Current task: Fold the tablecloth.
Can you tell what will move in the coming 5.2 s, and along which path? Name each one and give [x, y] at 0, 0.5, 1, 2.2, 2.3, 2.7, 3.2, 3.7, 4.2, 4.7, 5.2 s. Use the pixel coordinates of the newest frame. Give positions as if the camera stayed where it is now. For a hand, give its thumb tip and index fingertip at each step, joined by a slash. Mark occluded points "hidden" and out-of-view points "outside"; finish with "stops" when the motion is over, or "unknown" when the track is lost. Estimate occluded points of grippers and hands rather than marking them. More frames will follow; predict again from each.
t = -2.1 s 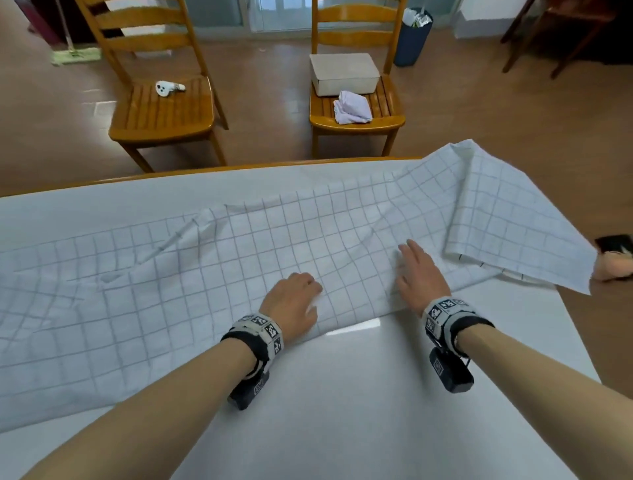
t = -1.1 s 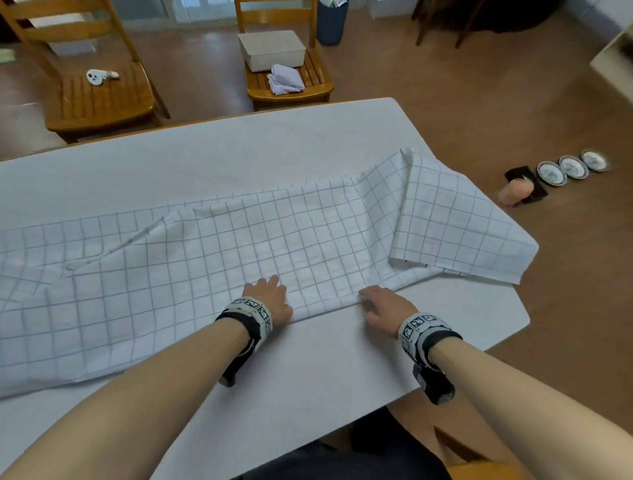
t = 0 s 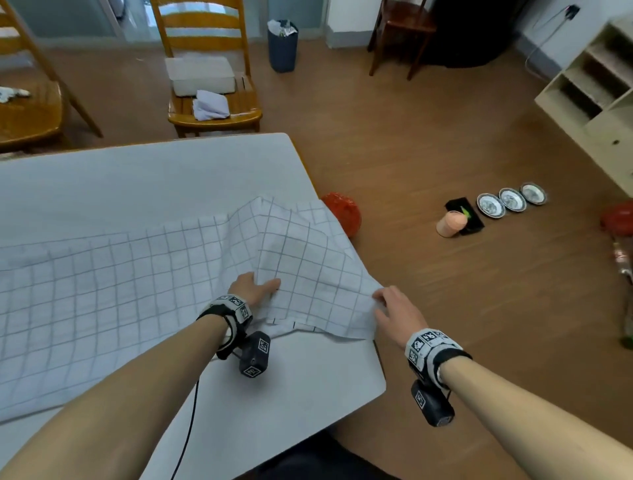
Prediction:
white grid-patterned tablecloth: [129, 292] [116, 306] [108, 308] [126, 306] [131, 306] [151, 301] [161, 289] [149, 292] [163, 299] [123, 299] [128, 294]
left hand: [279, 279]/[251, 277] [297, 280]/[285, 288] [336, 262]/[295, 272] [333, 298]/[329, 282] [327, 314]/[324, 293] [315, 312]/[318, 308] [322, 284]/[323, 283] [332, 266]/[331, 265] [365, 258]/[363, 260] [326, 236]/[324, 238] [356, 217]/[356, 219]
right hand: [375, 308]/[374, 297] [380, 287]/[378, 288] [394, 286]/[378, 273] [370, 295]/[386, 293] [367, 298]/[381, 296] [401, 284]/[414, 290] [429, 231]/[438, 245] [410, 237]/[425, 245] [415, 222]/[431, 247] [472, 231]/[474, 239] [422, 227]/[418, 221]

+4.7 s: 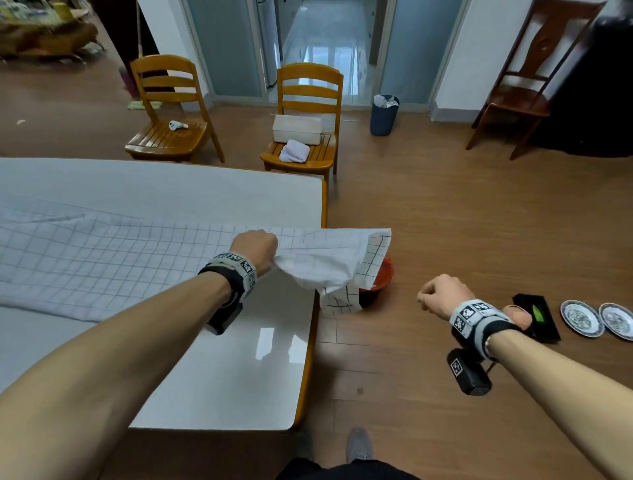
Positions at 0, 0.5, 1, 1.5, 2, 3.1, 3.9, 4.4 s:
white grid-patterned tablecloth: [139, 259] [137, 255] [128, 252] [169, 275] [188, 280] [174, 280] [108, 262] [108, 262]
left hand: [264, 254]/[265, 256] [297, 247]/[293, 248] [289, 244]/[285, 243] [304, 320]/[304, 323] [294, 366]/[300, 346] [311, 357]/[313, 345] [127, 323]/[135, 309] outside
right hand: [422, 301]/[420, 309] [350, 273]/[358, 270] [379, 255]/[382, 256] [386, 317]/[385, 314] [393, 363]/[389, 360] [410, 347]/[413, 344] [226, 304]/[229, 293] [48, 330]/[54, 321]

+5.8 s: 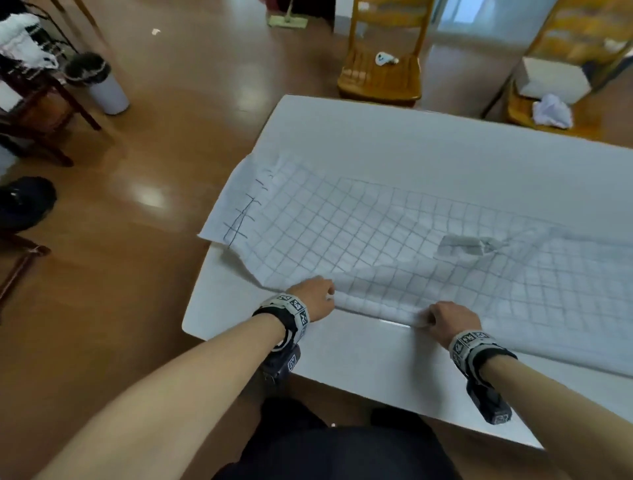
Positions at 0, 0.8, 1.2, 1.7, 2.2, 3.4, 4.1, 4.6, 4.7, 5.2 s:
white grid-patterned tablecloth: [485, 272] [439, 281] [416, 281] [389, 256] [375, 283] [369, 265] [393, 268] [392, 238] [395, 230] [350, 225]
left hand: [330, 299]/[332, 291] [219, 267]/[227, 267] [202, 235]/[211, 234] [195, 214]/[210, 215] [198, 198]/[229, 186] [197, 233]/[225, 230] [215, 225]/[215, 227] [221, 180]/[217, 167] [227, 169]/[220, 162] [168, 226]/[191, 216]
right hand: [429, 324]/[426, 319] [309, 266]/[308, 263] [243, 239]/[255, 243] [219, 271]/[219, 277] [175, 317]/[173, 319] [177, 302]/[193, 297] [185, 309]/[208, 307] [193, 201]/[215, 207] [203, 196]/[212, 201] [180, 235]/[178, 246]

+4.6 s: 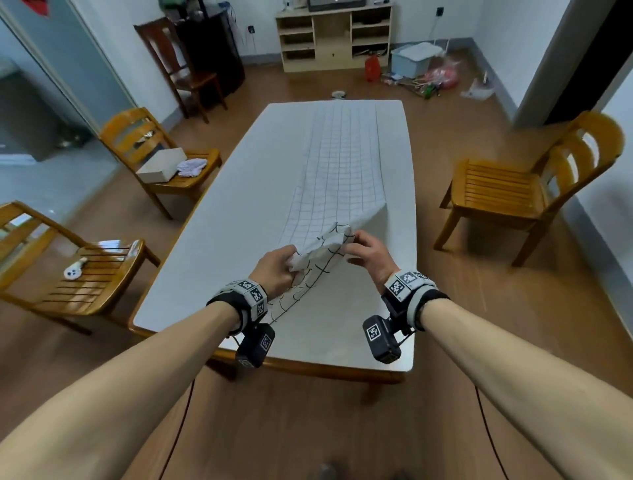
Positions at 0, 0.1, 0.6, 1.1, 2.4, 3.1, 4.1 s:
white grid-patterned tablecloth: [341, 173] [336, 169] [331, 187] [339, 192] [361, 245] [351, 227] [339, 205]
left hand: [299, 272]/[291, 269] [287, 271]/[287, 267] [353, 288]/[336, 285] [359, 290]/[368, 294] [346, 376]/[349, 359] [298, 332]/[292, 344] [314, 279]/[305, 282]
right hand: [341, 247]/[340, 243] [344, 228]/[339, 237] [361, 272]/[371, 270] [420, 302]/[423, 303] [447, 383]/[446, 375] [425, 354]/[431, 384] [429, 344]/[420, 339]

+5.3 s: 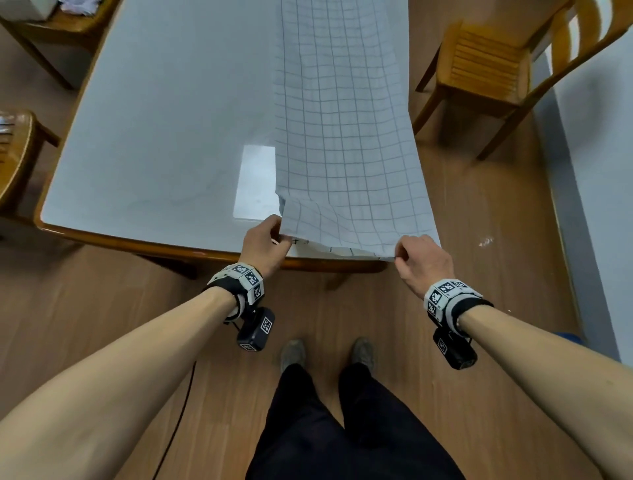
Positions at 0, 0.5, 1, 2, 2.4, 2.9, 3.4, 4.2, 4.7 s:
white grid-patterned tablecloth: [341, 99] [342, 24] [342, 28] [330, 20] [329, 29] [331, 42] [325, 103] [328, 20] [331, 67]
left hand: [292, 235]/[287, 231] [297, 204]/[289, 188] [289, 190]/[291, 185] [242, 163]/[229, 167] [255, 207]/[237, 198] [248, 243]/[248, 236] [252, 264]/[237, 248] [232, 192]/[231, 188] [240, 247]/[238, 245]
right hand: [400, 259]/[400, 258] [416, 205]/[413, 192] [424, 180]/[421, 178] [414, 175]/[423, 184] [406, 222]/[415, 226] [403, 239]/[406, 237] [392, 272]/[406, 243] [436, 197]/[444, 203] [426, 247]/[423, 238]

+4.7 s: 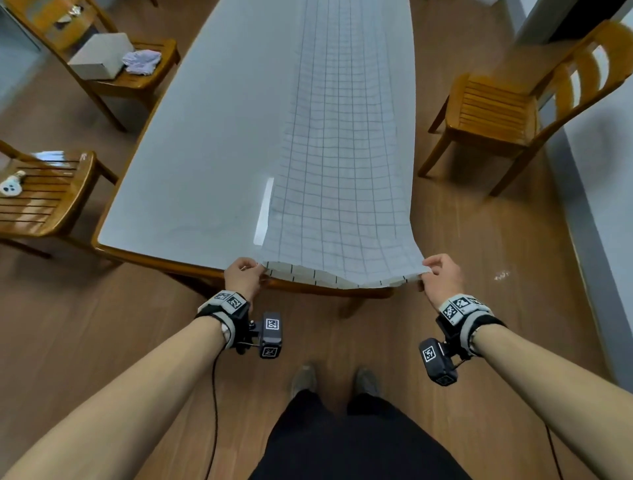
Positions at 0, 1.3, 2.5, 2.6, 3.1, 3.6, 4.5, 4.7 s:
white grid-patterned tablecloth: [344, 119] [338, 176] [335, 173] [333, 170] [322, 172] [320, 179] [321, 148] [317, 107]
left hand: [261, 268]/[259, 266] [251, 328]/[248, 326] [276, 290]/[265, 293] [266, 288]/[262, 294] [255, 302]/[243, 294] [239, 280]/[239, 265] [256, 266]/[259, 269] [257, 228]/[247, 250]
right hand: [427, 273]/[424, 266] [411, 327]/[414, 329] [395, 294]/[398, 309] [396, 294]/[397, 308] [388, 304]/[395, 303] [398, 304]/[398, 294] [394, 276]/[390, 267] [396, 237]/[393, 249]

